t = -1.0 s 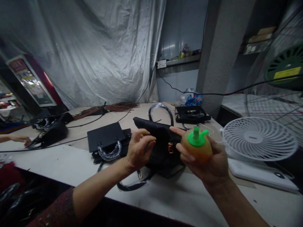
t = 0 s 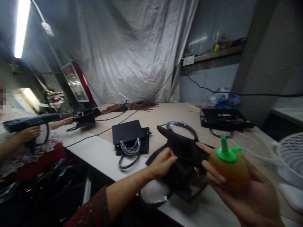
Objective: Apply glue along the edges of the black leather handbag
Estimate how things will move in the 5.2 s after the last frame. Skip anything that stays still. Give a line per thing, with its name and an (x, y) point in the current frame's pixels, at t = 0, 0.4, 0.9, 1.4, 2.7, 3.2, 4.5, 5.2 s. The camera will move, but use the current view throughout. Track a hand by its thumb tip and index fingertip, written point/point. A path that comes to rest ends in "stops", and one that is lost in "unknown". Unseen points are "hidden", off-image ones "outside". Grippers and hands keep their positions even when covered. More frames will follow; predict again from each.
black leather handbag with gold clasps: (182, 161) (174, 163) (176, 162) (175, 160) (193, 159) (199, 164) (178, 189) (179, 193)
glue bottle with green nozzle: (229, 167) (210, 165) (217, 171) (214, 176) hidden outside outside (285, 226)
left hand: (183, 160)/(176, 161) (190, 186)/(180, 162) (171, 163)/(174, 158) (174, 155)/(175, 142) (201, 133)/(213, 125) (207, 141)/(222, 141) (207, 167)/(212, 171) (204, 172)/(207, 173)
right hand: (236, 153)/(211, 144) (216, 152)/(208, 160) (221, 153)/(203, 151) (217, 160)/(193, 151) unknown

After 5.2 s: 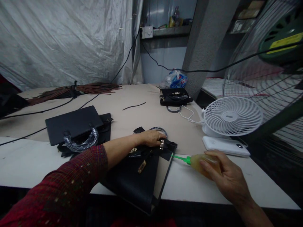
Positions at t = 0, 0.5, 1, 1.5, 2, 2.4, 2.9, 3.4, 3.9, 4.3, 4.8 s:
glue bottle with green nozzle: (203, 164) (199, 161) (201, 162) (204, 160) (198, 158) (197, 157) (199, 156) (198, 154) (199, 154) stops
right hand: (203, 160)/(204, 156) (199, 158)/(201, 157) (201, 158)/(203, 158) (200, 155)/(202, 155) (197, 155)/(200, 156) (195, 153)/(198, 156) (195, 152)/(200, 157) (194, 150)/(199, 155) (194, 148)/(200, 153) stops

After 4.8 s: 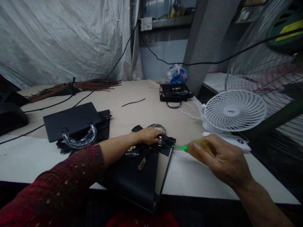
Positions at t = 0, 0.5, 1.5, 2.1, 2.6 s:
glue bottle with green nozzle: (199, 149) (197, 150) (199, 162) (199, 176) (199, 182)
right hand: (194, 145)/(200, 150) (193, 144)/(200, 150) (196, 161)/(198, 162) (195, 168)/(195, 168) (195, 178)/(193, 177)

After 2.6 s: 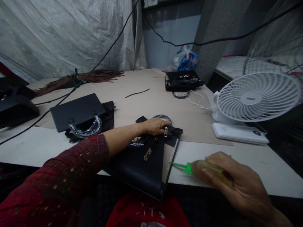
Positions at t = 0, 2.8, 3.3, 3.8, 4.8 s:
black leather handbag with gold clasps: (145, 158) hidden hidden (156, 133) (154, 139)
glue bottle with green nozzle: (207, 173) (231, 171) (225, 170) (218, 156) (207, 158)
right hand: (203, 169)/(201, 168) (227, 171)/(240, 163) (229, 173)/(228, 161) (222, 156)/(224, 152) (207, 152)/(209, 151)

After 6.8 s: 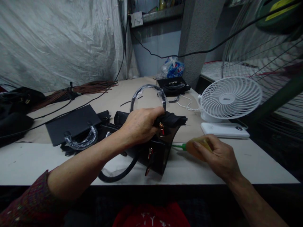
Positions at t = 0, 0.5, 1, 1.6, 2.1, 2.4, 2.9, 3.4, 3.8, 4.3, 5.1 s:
glue bottle with green nozzle: (197, 148) (198, 148) (199, 150) (197, 152) (196, 156) (196, 153) (196, 151) (196, 150) (195, 150) (196, 155) (195, 157)
right hand: (195, 142)/(198, 145) (195, 140)/(198, 144) (196, 142)/(198, 146) (195, 145)/(197, 148) (193, 149)/(194, 152) (194, 147)/(196, 149) (195, 146)/(197, 148) (194, 145)/(196, 147) (192, 145)/(194, 148) (195, 152)/(197, 153) (192, 153)/(194, 154)

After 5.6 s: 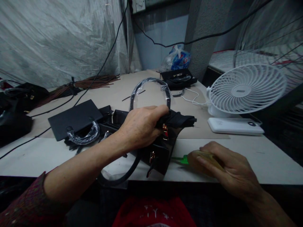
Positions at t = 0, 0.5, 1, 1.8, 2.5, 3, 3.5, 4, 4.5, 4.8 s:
black leather handbag with gold clasps: (152, 143) (151, 143) (151, 143) (151, 142) (150, 143) (149, 148) (143, 171) (144, 174) (143, 171) (144, 170)
glue bottle with green nozzle: (202, 163) (203, 160) (201, 169) (202, 174) (202, 168) (202, 174) (200, 174) (202, 169) (201, 167) (203, 163)
left hand: (158, 124)/(163, 119) (157, 125)/(164, 119) (156, 124)/(162, 120) (156, 125)/(161, 120) (156, 125)/(161, 121) (151, 131)/(160, 126) (136, 157)/(151, 149) (142, 166)/(149, 162) (139, 165)/(146, 160) (139, 164)/(147, 159)
right hand: (197, 154)/(199, 157) (200, 152)/(202, 154) (198, 162)/(199, 164) (198, 172)/(195, 168) (201, 165)/(200, 164) (201, 169)/(200, 170) (201, 169)/(200, 170) (203, 162)/(202, 164) (201, 162)/(200, 162) (202, 158)/(202, 159)

